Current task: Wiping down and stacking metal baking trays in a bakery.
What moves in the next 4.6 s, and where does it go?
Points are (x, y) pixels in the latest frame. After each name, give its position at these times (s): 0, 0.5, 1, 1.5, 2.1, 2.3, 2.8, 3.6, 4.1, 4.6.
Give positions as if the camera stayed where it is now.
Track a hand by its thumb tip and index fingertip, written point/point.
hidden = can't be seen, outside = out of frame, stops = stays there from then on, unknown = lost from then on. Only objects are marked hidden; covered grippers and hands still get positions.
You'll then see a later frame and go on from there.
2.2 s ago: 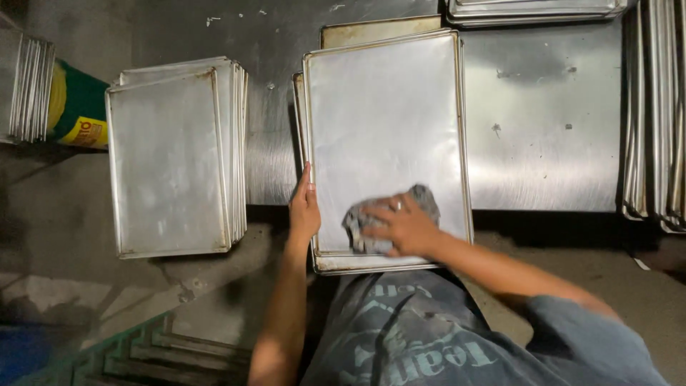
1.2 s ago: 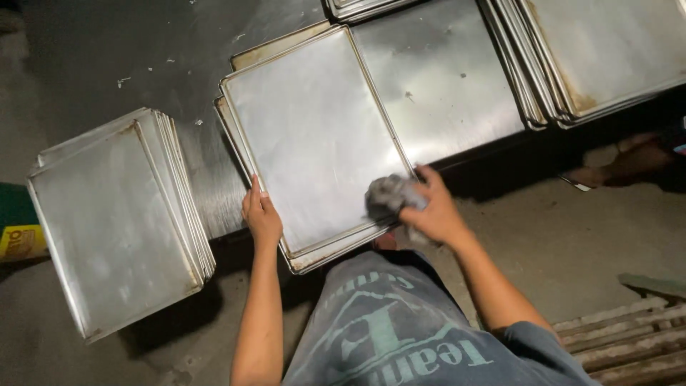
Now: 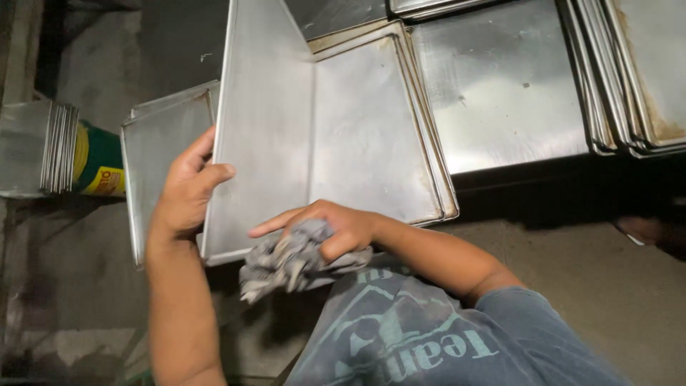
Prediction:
gray cleaning rag: (292, 261) (393, 110) (323, 218) (306, 107) (366, 64) (375, 61) (392, 195) (398, 155) stops
shiny metal baking tray: (263, 134) (319, 158) (351, 139) (353, 145) (355, 150) (348, 150) (329, 152) (140, 181) (181, 173) (169, 170)
metal baking tray with stained corners: (370, 139) (370, 139) (370, 139) (370, 139) (370, 139) (370, 139) (370, 139) (370, 139) (370, 139) (317, 127)
left hand: (232, 170)/(237, 129) (256, 195)/(260, 187) (289, 182)/(290, 172) (292, 185)/(292, 176) (290, 187)/(288, 179) (285, 189)/(286, 192) (273, 183)/(276, 189) (92, 230)/(81, 199) (119, 209)/(118, 200) (308, 179)/(302, 166)
right hand: (332, 255)/(286, 249) (396, 114)/(394, 99) (316, 236)/(296, 215) (295, 128)/(285, 107) (356, 89)/(343, 64) (359, 89)/(353, 64) (398, 207)/(391, 183) (378, 173)/(382, 150) (379, 175)/(382, 150) (374, 171)/(380, 141)

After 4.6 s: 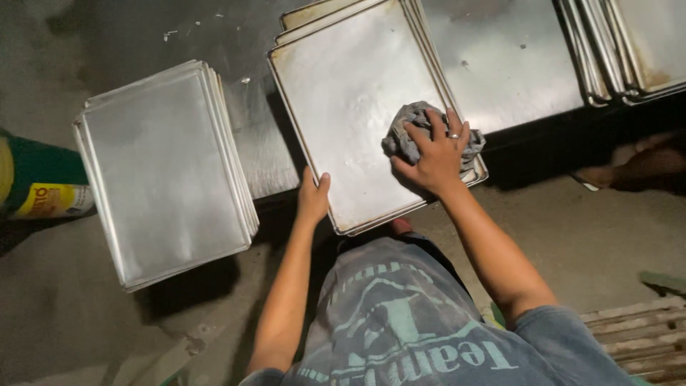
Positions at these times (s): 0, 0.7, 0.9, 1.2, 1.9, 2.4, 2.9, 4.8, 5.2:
gray cleaning rag: (429, 137) (321, 78) (312, 81) (368, 191) (346, 149) (388, 17) (448, 122) (430, 151) (430, 151)
metal baking tray with stained corners: (370, 116) (372, 119) (369, 118) (366, 118) (367, 122) (367, 127) (365, 124) (361, 137) (357, 137)
stack of stained metal baking trays: (372, 116) (372, 116) (372, 116) (372, 116) (372, 116) (372, 116) (372, 116) (362, 134) (358, 134)
left hand: (322, 175)/(312, 163) (314, 178)/(304, 167) (314, 179)/(304, 167) (309, 177)/(302, 165) (307, 179)/(297, 169) (304, 185)/(295, 177) (302, 186)/(294, 180) (311, 228)/(323, 215) (313, 223)/(326, 212)
right hand: (399, 160)/(406, 128) (318, 116)/(298, 98) (309, 115)/(293, 94) (376, 222)/(351, 209) (348, 188)/(330, 168) (360, 65)/(351, 39) (411, 176)/(397, 152) unknown

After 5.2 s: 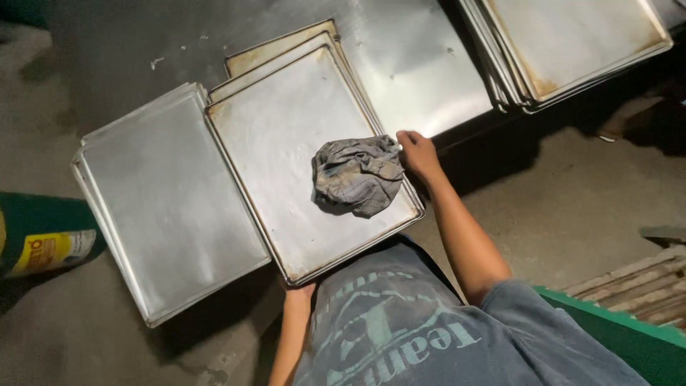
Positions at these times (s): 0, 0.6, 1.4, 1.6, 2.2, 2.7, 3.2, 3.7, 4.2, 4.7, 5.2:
gray cleaning rag: (357, 176) (357, 176) (335, 166) (331, 203) (270, 117) (296, 160) (308, 213) (258, 94) (313, 188) (317, 196) (316, 198)
metal baking tray with stained corners: (309, 163) (306, 180) (302, 163) (314, 149) (302, 161) (303, 164) (306, 161) (301, 162) (304, 163) (302, 169) (301, 170)
stack of stained metal baking trays: (311, 159) (309, 174) (304, 157) stops
left hand: (286, 248)/(298, 234) (281, 262)/(293, 250) (259, 206)/(233, 195) (258, 192)/(246, 183) (251, 204)/(241, 194) (251, 204)/(242, 194) (247, 204)/(239, 193) (247, 204)/(240, 195) (247, 202)/(239, 193) (245, 206)/(236, 197) (244, 207)/(235, 198)
right hand: (400, 135)/(401, 137) (396, 156)/(395, 156) (328, 201)/(320, 153) (328, 233)/(306, 193) (264, 160)/(250, 107) (305, 186)/(279, 160) (315, 239)/(286, 214) (256, 128)/(241, 98) (312, 222)/(292, 194) (309, 230)/(294, 203) (308, 231)/(292, 203)

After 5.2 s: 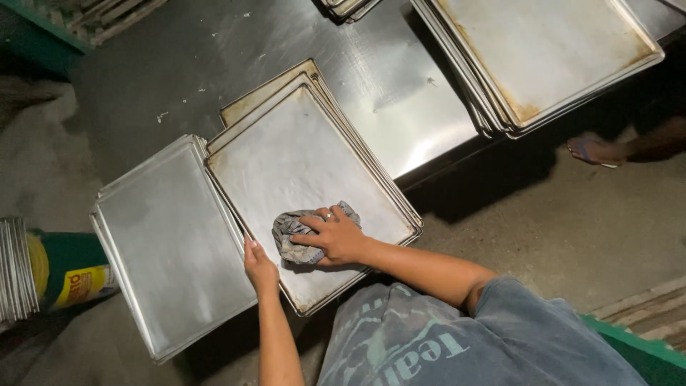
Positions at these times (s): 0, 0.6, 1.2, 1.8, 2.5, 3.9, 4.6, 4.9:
gray cleaning rag: (313, 233) (313, 231) (315, 231) (257, 153) (300, 100) (390, 203) (354, 164) (306, 159)
metal baking tray with stained corners: (305, 198) (305, 196) (309, 196) (300, 196) (306, 207) (264, 229) (294, 224) (298, 215)
left hand: (253, 241)/(245, 232) (254, 241)/(246, 231) (256, 239)/(248, 231) (253, 244)/(241, 231) (250, 249)/(239, 236) (308, 237)/(302, 233) (246, 247)/(216, 252) (249, 245)/(240, 256)
right hand: (312, 262)/(293, 238) (312, 262)/(294, 238) (313, 260)/(295, 237) (262, 182)/(240, 163) (301, 129)/(285, 104) (397, 199)/(390, 185) (357, 166)/(352, 155) (311, 194)/(290, 168)

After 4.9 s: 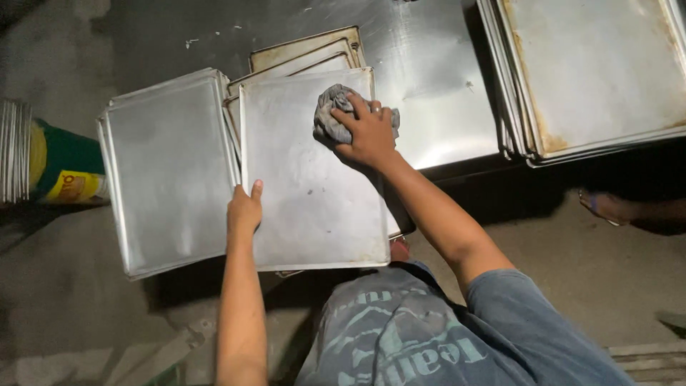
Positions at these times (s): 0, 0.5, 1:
gray cleaning rag: (350, 116) (340, 116) (309, 229)
metal baking tray with stained corners: (314, 172) (324, 159) (334, 162)
left hand: (258, 182)/(243, 192) (269, 183)/(271, 189) (273, 188)/(263, 169)
right hand: (341, 152)/(332, 118) (334, 144)/(325, 114) (308, 256)/(290, 225)

